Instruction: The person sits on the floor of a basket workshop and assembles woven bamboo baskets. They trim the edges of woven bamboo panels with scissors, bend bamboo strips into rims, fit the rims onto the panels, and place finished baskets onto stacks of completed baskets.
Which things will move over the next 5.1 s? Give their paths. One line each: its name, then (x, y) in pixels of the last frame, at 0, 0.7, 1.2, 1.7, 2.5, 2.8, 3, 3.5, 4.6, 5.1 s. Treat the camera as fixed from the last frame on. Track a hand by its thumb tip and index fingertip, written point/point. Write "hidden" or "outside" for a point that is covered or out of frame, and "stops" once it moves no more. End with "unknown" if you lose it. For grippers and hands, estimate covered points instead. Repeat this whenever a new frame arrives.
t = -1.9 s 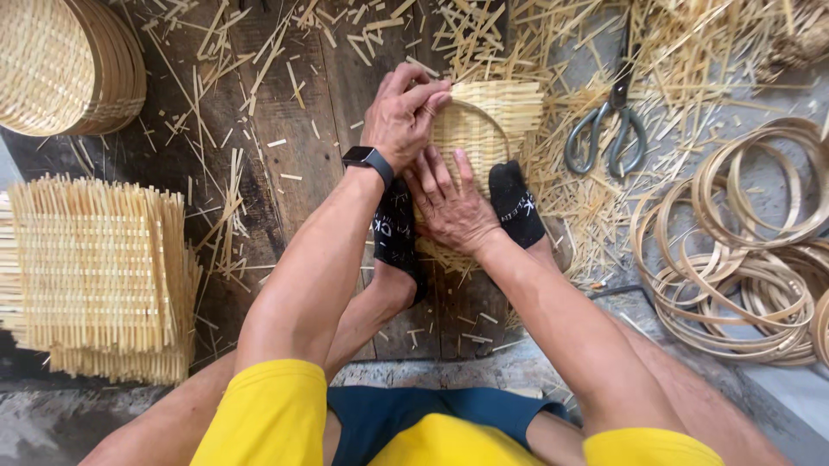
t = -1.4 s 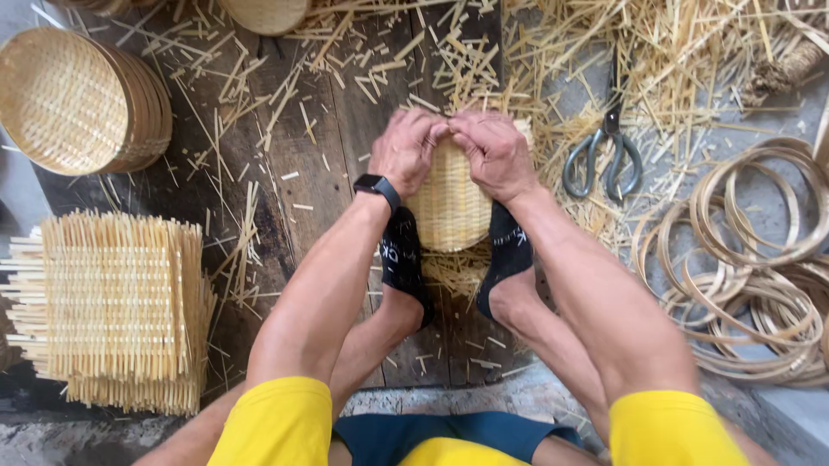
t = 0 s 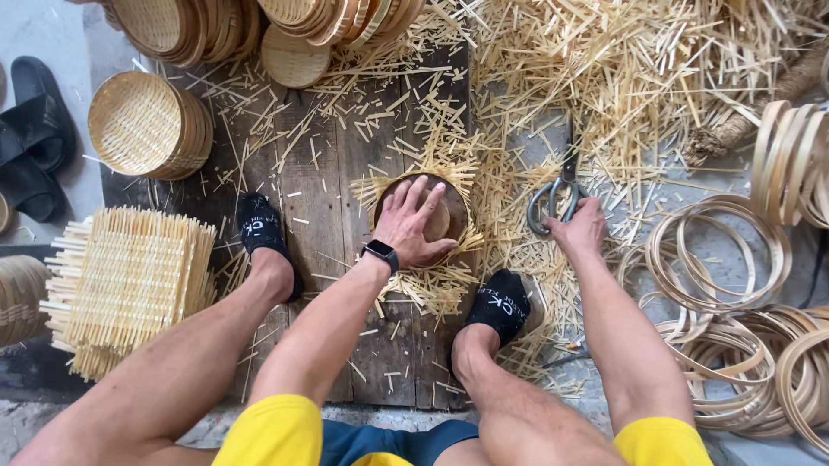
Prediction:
large metal scissors: (565, 181) (527, 265) (518, 224) (500, 209) (495, 212) (502, 213) (497, 215) (494, 215) (497, 212) (493, 207)
round wooden mold with knob: (425, 212) (429, 204) (436, 214) (439, 220) (430, 223) (426, 226) (424, 228) (417, 229) (408, 227) (416, 225)
round woven bamboo basket: (443, 176) (430, 162) (431, 172) (433, 174) hidden hidden hidden hidden hidden hidden
left hand: (453, 244)/(441, 182) (459, 213)/(395, 177) (466, 228)/(404, 191) (457, 249)/(429, 184) (453, 254)/(434, 190) (438, 259)/(440, 194) (427, 265)/(446, 202) (412, 271)/(451, 215) (441, 246)/(413, 189) (423, 265)/(440, 213)
right hand: (545, 216)/(580, 199) (514, 283)/(545, 268) (516, 234)/(546, 230) (514, 226)/(537, 217) (512, 225)/(533, 217) (517, 227)/(536, 216) (519, 217)/(529, 214) (517, 213)/(528, 216) (510, 223)/(532, 211) (509, 222)/(528, 207)

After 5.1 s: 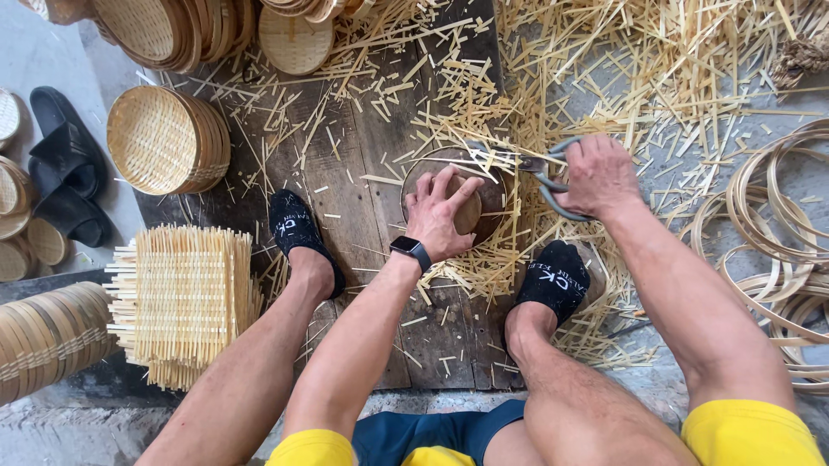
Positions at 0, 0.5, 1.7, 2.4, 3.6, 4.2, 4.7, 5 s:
large metal scissors: (539, 166) (547, 162) (615, 130) stops
round wooden mold with knob: (453, 198) (452, 202) (477, 221) (472, 217) (488, 226) (552, 212) (571, 208) (561, 210)
round woven bamboo basket: hidden hidden hidden hidden (493, 183) (428, 200) (419, 177) (287, 100)
left hand: (467, 240)/(479, 182) (447, 247)/(485, 200) (485, 166)/(474, 162) (431, 195)/(421, 192) (470, 181)/(479, 181) (377, 163)/(395, 177) (452, 221)/(457, 198) (314, 169)/(323, 158)
right hand: (558, 180)/(580, 160) (560, 184)/(595, 169) (516, 201)/(523, 201) (517, 221)/(520, 221) (464, 262)/(510, 205) (554, 253)/(564, 188) (585, 232)/(581, 200) (572, 232)/(568, 198)

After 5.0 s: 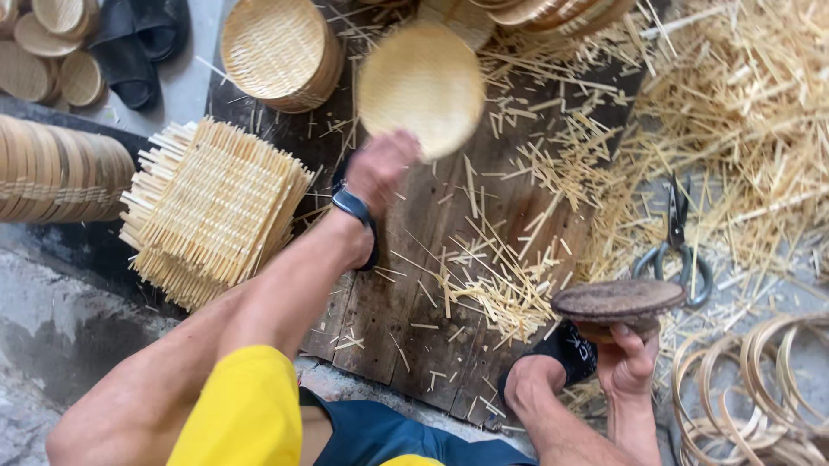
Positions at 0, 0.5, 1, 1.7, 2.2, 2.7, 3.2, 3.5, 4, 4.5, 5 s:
round wooden mold with knob: (618, 304) (612, 298) (583, 257) (545, 227) hidden hidden hidden hidden hidden hidden hidden
round woven bamboo basket: (420, 91) (273, 29) (269, 30) (273, 56) stops
woven bamboo panel: (210, 201) (210, 201) (210, 201) (210, 188) (491, 227) (529, 242) (528, 255) stops
curved bamboo rim strip: hidden hidden hidden hidden hidden hidden hidden hidden (781, 429) outside (660, 457)
left hand: (401, 159)/(416, 153) (298, 98)/(305, 73) (299, 87)/(296, 62) (243, 206)/(245, 201) (460, 262)/(492, 244) (472, 223)/(456, 204) (457, 231)/(438, 204) (419, 204)/(395, 179) (428, 187)/(412, 159) (758, 287)/(730, 349) (636, 245)/(617, 314)
right hand: (619, 328)/(622, 296) (617, 319)/(625, 296) (606, 272)/(592, 236) (570, 271)/(558, 264) (635, 269)/(583, 258) (557, 261)/(568, 249) (645, 289)/(666, 287) (805, 427)/outside outside (723, 391)/(737, 377) (656, 340)/(670, 336)

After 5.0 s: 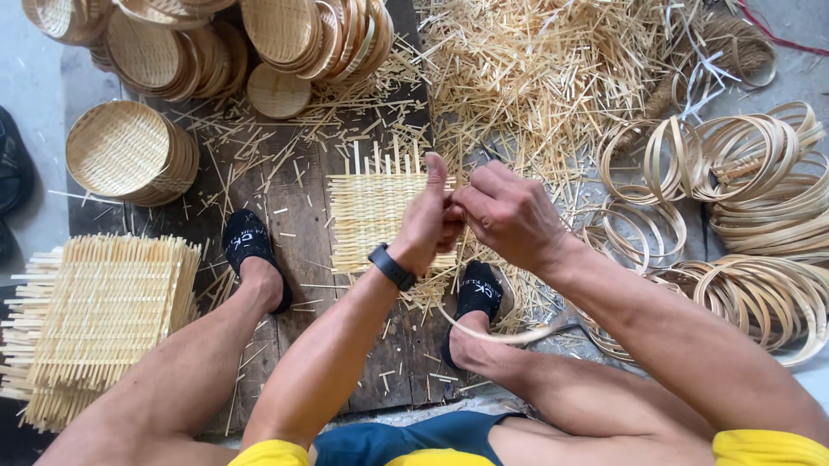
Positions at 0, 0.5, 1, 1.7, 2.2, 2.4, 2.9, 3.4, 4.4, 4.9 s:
woven bamboo panel: (382, 217) (382, 217) (382, 217) (382, 217) (382, 217) (382, 217) (382, 217) (382, 217) (405, 203) (397, 219)
curved bamboo rim strip: (505, 285) (396, 209) (418, 231) (415, 232) (396, 221) (396, 223) (394, 222) (398, 223) (410, 224) (402, 236)
left hand: (424, 160)/(445, 215) (318, 146)/(337, 166) (347, 165)/(350, 190) (346, 168)/(367, 178) (352, 220)/(347, 206) (351, 223)/(345, 216) (350, 228)/(344, 224) (352, 228)/(347, 223) (396, 185)/(396, 183) (392, 190)/(391, 199)
right hand: (458, 207)/(461, 199) (463, 165)/(467, 162) (476, 142)/(485, 174) (462, 172)/(453, 172) (441, 212)/(441, 206) (439, 214)/(440, 207) (437, 210)/(440, 206) (440, 213)/(443, 208) (385, 254)/(375, 218) (411, 183)/(411, 198)

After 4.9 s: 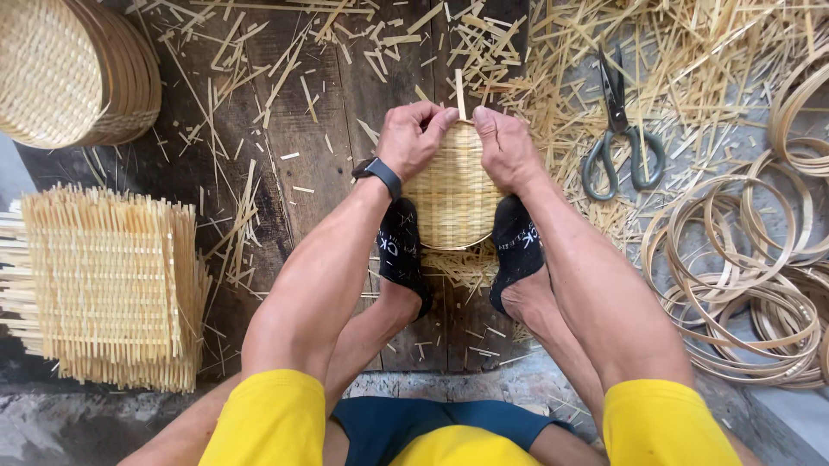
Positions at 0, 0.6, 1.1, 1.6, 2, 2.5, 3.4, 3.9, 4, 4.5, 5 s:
large metal scissors: (619, 132) (619, 132) (613, 130) (599, 182) (577, 225) (567, 177) (555, 160) (535, 153) (538, 159) stops
round wooden mold with knob: hidden hidden (467, 166) (465, 166) (466, 158) (475, 173) (462, 180) (466, 188) (462, 191) (458, 187) (450, 184)
woven bamboo panel: (456, 188) (501, 182) (519, 145) (537, 139) (492, 116) (494, 129) (424, 171) (460, 149) (455, 151) (451, 150) hidden
curved bamboo rim strip: (456, 185) (489, 150) hidden hidden hidden hidden hidden hidden hidden hidden hidden
left hand: (448, 115)/(444, 124) (473, 162)/(461, 129) (459, 222)/(485, 188) (480, 208)/(499, 160) (501, 171)/(454, 118) (501, 206)/(489, 148) (499, 203)/(473, 145) (479, 230)/(504, 174) (479, 231)/(499, 170) (475, 226)/(492, 166) (485, 215)/(469, 151)
right hand: (478, 110)/(474, 126) (798, 165)/(811, 195) (592, 177)/(629, 156) (576, 218)/(578, 197) (556, 247)/(589, 218) (575, 186)/(597, 188) (555, 173)/(591, 162) (551, 171)/(578, 158) (566, 164)/(579, 165) (572, 164)/(585, 162) (556, 166)/(582, 160)

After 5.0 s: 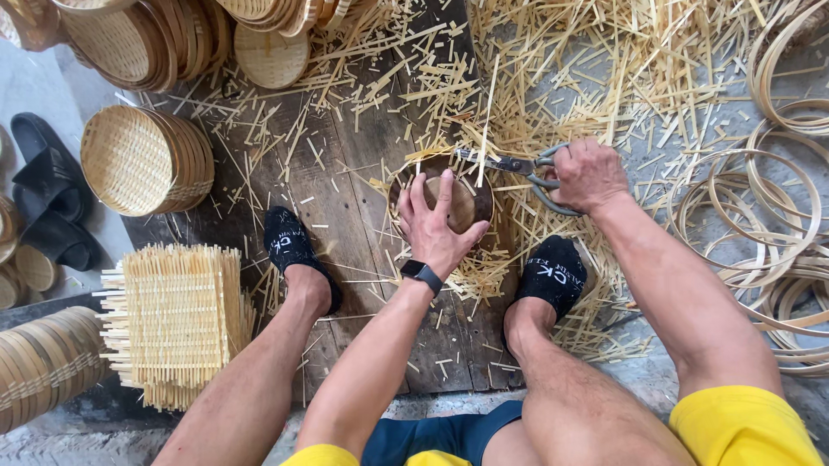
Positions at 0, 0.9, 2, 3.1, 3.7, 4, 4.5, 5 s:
large metal scissors: (531, 168) (529, 165) (600, 130) stops
round wooden mold with knob: (442, 202) (447, 204) (445, 203) (463, 210) (469, 206) (468, 200) (502, 212) (541, 214)
woven bamboo panel: hidden hidden hidden hidden hidden hidden (497, 178) (421, 180)
curved bamboo rim strip: hidden hidden hidden hidden hidden hidden (500, 175) (421, 180)
left hand: (481, 226)/(449, 169) (478, 229)/(447, 170) (457, 193)/(418, 147) (425, 200)/(413, 192) (439, 232)/(441, 229) (435, 222)/(432, 210) (481, 198)/(476, 175) (372, 200)/(384, 195)
right hand: (548, 174)/(571, 164) (548, 182)/(569, 157) (582, 171)/(624, 145) (507, 215)/(508, 216) (505, 228)/(504, 228) (507, 217)/(515, 212) (485, 225)/(499, 198) (584, 226)/(554, 216)

